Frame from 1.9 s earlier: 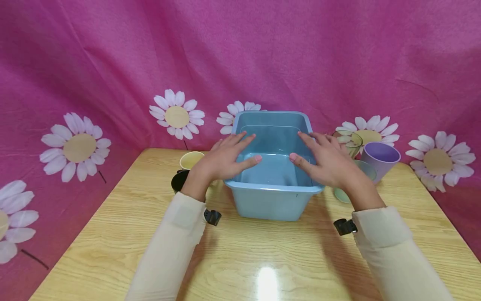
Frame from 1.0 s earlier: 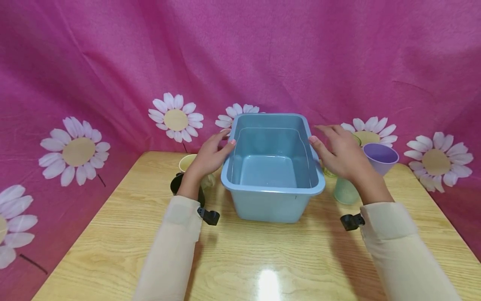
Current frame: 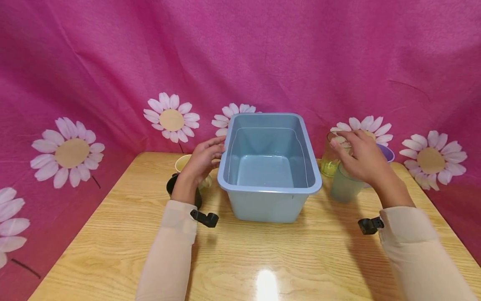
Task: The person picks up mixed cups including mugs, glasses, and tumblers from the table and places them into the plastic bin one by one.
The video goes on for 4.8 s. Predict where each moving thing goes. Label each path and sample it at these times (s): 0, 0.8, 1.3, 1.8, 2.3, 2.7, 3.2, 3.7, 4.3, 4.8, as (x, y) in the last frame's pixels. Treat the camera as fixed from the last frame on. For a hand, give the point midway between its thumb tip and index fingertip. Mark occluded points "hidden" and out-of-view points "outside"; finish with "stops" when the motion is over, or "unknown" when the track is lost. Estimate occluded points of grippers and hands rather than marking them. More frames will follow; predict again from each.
translucent teal tumbler: (349, 182) (349, 182) (349, 182) (349, 182) (345, 183) (345, 182) (343, 176) (344, 161) (344, 143) (340, 132)
right hand: (332, 140) (343, 156) (338, 165) (336, 169) (337, 173) (335, 172) (335, 166) (334, 152) (336, 134) (331, 123)

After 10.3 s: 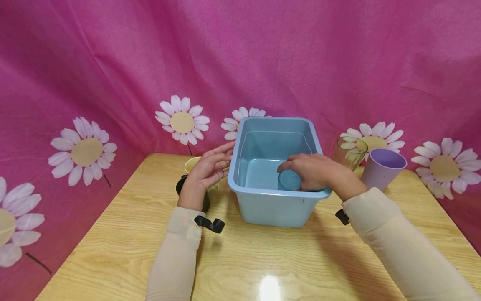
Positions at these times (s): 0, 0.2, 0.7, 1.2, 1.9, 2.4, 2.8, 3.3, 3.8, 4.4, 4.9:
right hand: (287, 182) (286, 181) (286, 174) (297, 160) (320, 151) (341, 152) (357, 152) (369, 152) (372, 157) stops

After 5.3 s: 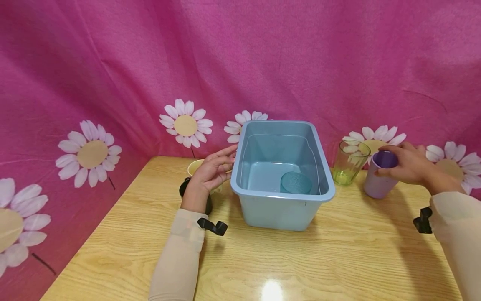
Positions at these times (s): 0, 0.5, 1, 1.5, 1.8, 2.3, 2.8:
purple plastic cup: (383, 174) (389, 172) (397, 161) (402, 150) (405, 142) (401, 131) (389, 123)
right hand: (374, 162) (379, 158) (387, 147) (390, 136) (394, 127) (389, 117) (377, 110)

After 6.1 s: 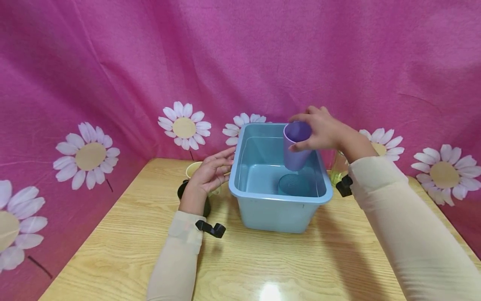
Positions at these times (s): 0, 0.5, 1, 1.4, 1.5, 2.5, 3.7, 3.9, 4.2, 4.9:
purple plastic cup: (297, 145) (297, 155) (294, 161) (293, 165) stops
right hand: (291, 138) (290, 151) (287, 160) (288, 165) (288, 166) (287, 168) (323, 144) (331, 144) (337, 147) (340, 152)

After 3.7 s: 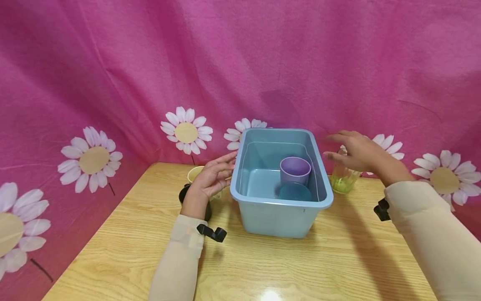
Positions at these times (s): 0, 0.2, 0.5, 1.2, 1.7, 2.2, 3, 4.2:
clear yellow-green glass: (346, 171) (346, 171) (346, 171) (345, 172) (345, 173) (345, 170) (348, 150) (350, 119)
right hand: (323, 149) (331, 149) (337, 152) (340, 157) (338, 156) (337, 156) (338, 137) (340, 105)

